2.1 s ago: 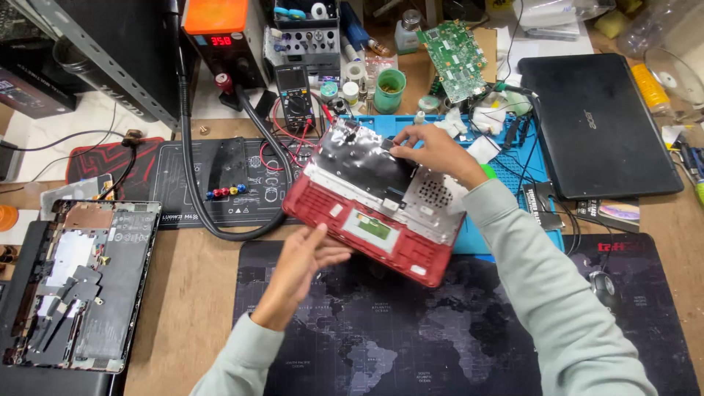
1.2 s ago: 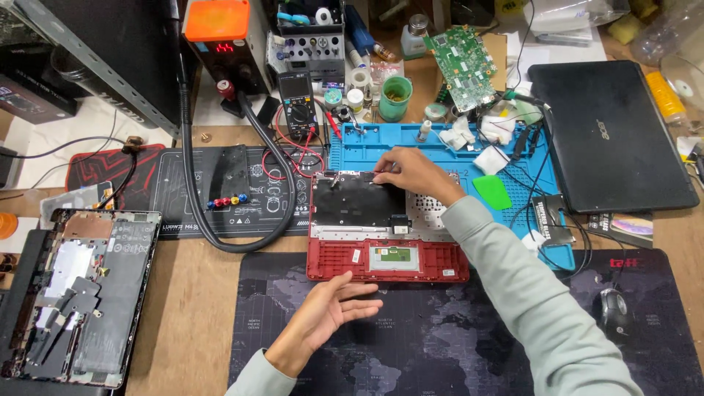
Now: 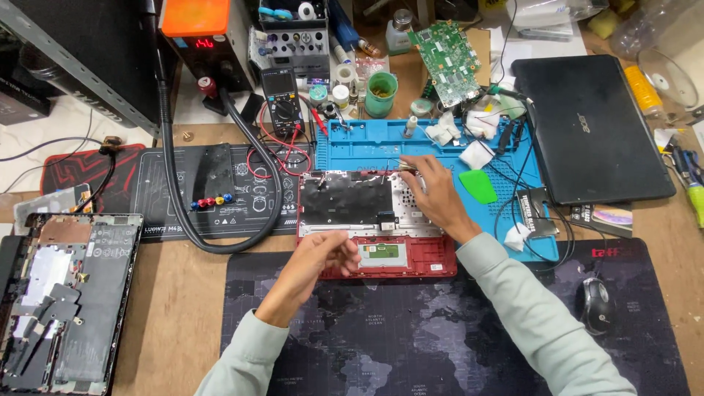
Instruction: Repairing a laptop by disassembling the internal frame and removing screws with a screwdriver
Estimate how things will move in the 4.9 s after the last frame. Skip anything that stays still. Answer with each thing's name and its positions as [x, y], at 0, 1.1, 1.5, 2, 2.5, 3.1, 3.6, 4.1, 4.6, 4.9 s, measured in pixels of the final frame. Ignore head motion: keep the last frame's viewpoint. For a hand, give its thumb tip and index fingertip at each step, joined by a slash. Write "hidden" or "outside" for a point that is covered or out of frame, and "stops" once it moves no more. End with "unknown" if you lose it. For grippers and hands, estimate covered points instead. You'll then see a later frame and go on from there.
left hand: [348, 233]/[358, 250] [321, 174]/[320, 173] [326, 170]/[326, 170] [320, 164]/[320, 163] [322, 165]/[321, 164] [323, 164]/[320, 165] [314, 162]/[314, 166] [307, 158]/[317, 166] stops
right hand: [402, 175]/[400, 158] [398, 179]/[398, 165] [397, 182]/[398, 166] [397, 183]/[398, 166] [396, 183]/[398, 165] [396, 184]/[399, 165] [396, 183]/[399, 166] [402, 177]/[407, 183] stops

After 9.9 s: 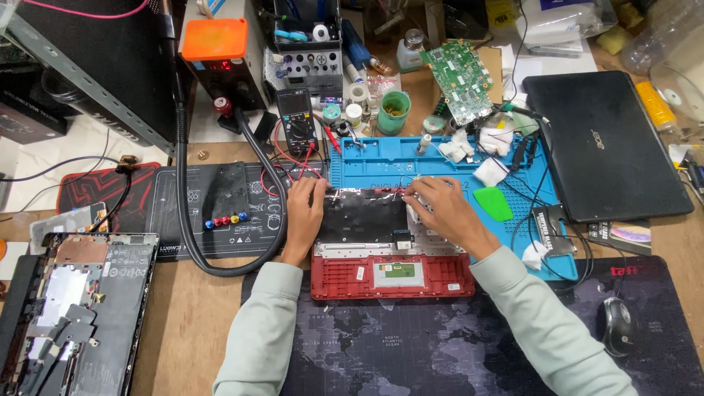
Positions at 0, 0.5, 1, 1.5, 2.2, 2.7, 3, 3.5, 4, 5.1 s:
dark blue precision screwdriver: hidden hidden hidden hidden [281, 74] [317, 100] [383, 115] [443, 183] [466, 214] [459, 190]
left hand: [323, 180]/[331, 189] [316, 178]/[328, 186] [295, 156]/[304, 160] [288, 154]/[298, 154] [288, 155]/[299, 154] [292, 152]/[305, 158] [296, 155]/[309, 163] [327, 179]/[325, 180] [335, 206]/[327, 193] [321, 201]/[324, 193]
right hand: [408, 199]/[408, 198] [406, 195]/[408, 194] [371, 167]/[372, 168] [298, 96]/[301, 87] [276, 78]/[278, 70] [310, 100]/[314, 95] [371, 117]/[377, 106] [447, 187]/[441, 179] [453, 219]/[459, 214] [459, 197]/[452, 189]

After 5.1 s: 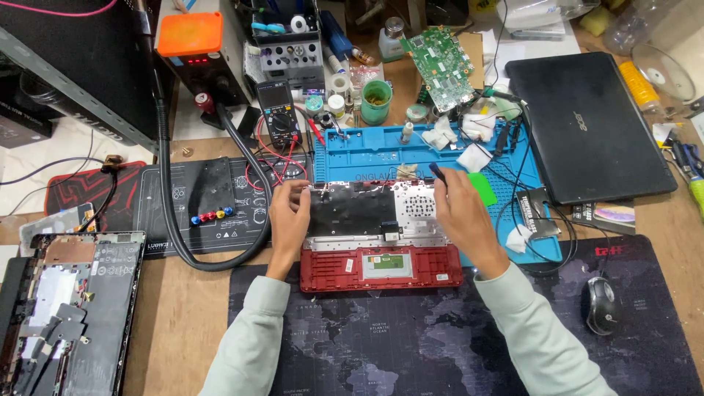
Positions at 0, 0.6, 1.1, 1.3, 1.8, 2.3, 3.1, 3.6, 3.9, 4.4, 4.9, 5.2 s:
dark blue precision screwdriver: [439, 175] [422, 167] [411, 169] [408, 169] [399, 165] [399, 166] [389, 159] [356, 148] [348, 153] [345, 153] [334, 149] [325, 144]
left hand: [304, 192]/[308, 184] [310, 176]/[318, 169] [307, 179]/[318, 175] [307, 179]/[319, 175] [306, 179]/[318, 175] [307, 180]/[319, 177] [306, 180]/[319, 176] [305, 180]/[317, 175] [305, 181]/[317, 176] [303, 183]/[318, 176] [298, 185]/[315, 175] [289, 188]/[305, 174]
right hand: [439, 181]/[433, 175] [421, 177]/[418, 156] [407, 178]/[403, 160] [402, 180]/[401, 162] [396, 177]/[394, 160] [395, 179]/[394, 160] [386, 167]/[386, 149] [352, 161]/[350, 139] [341, 160]/[336, 139] [339, 158]/[335, 139] [328, 154]/[328, 137] [325, 144]/[344, 109]

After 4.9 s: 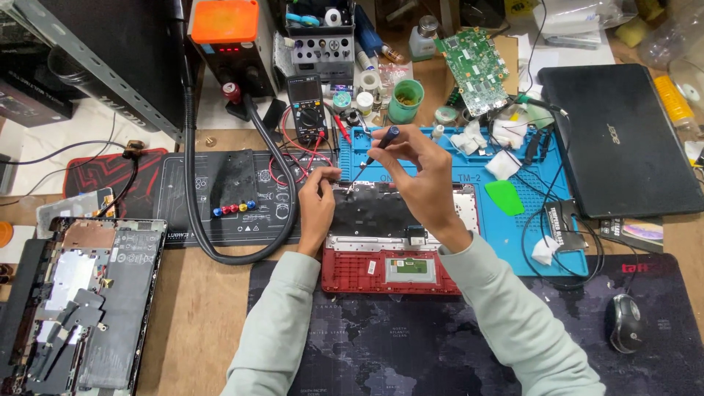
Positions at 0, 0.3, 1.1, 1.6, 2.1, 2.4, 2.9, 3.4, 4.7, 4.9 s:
dark blue precision screwdriver: [377, 150] [368, 144] [336, 161] [341, 157] [334, 157] [329, 149] [320, 151] stops
left hand: [324, 181]/[342, 173] [315, 184]/[333, 170] [313, 184]/[329, 169] [318, 189]/[335, 185] [330, 194]/[332, 189] stops
right hand: [370, 154]/[373, 136] [367, 143]/[393, 109] [337, 163]/[346, 140] [340, 160]/[349, 137] [324, 167]/[335, 144] [316, 153]/[329, 136] [310, 155]/[311, 142] [304, 160]/[306, 139] [308, 154]/[309, 137] [309, 157]/[314, 144]

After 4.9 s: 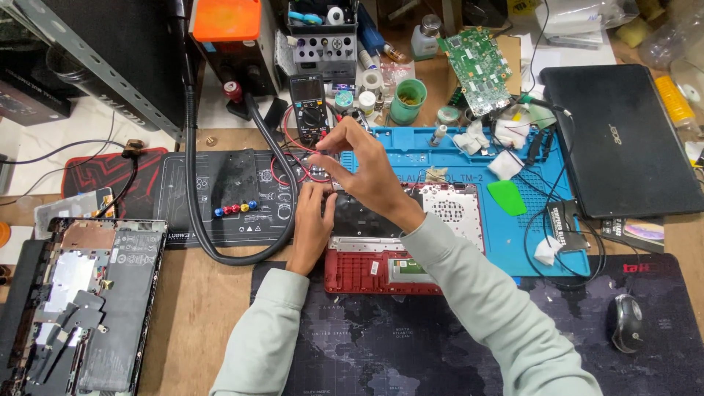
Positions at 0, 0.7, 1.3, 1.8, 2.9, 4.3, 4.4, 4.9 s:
dark blue precision screwdriver: [326, 153] [325, 153] [326, 152] [328, 148] [327, 150] [451, 110] [448, 103] [447, 104]
small clear bottle with white cap: [439, 135] [439, 135] [439, 135] [439, 135] [439, 135] [440, 118] [438, 112] [432, 113]
right hand: [315, 158]/[320, 144] [313, 158]/[318, 142] [320, 156]/[318, 142] [321, 154]/[320, 137] [321, 157]/[318, 141] [438, 120]/[446, 113] [434, 115]/[444, 108] [432, 118]/[442, 112]

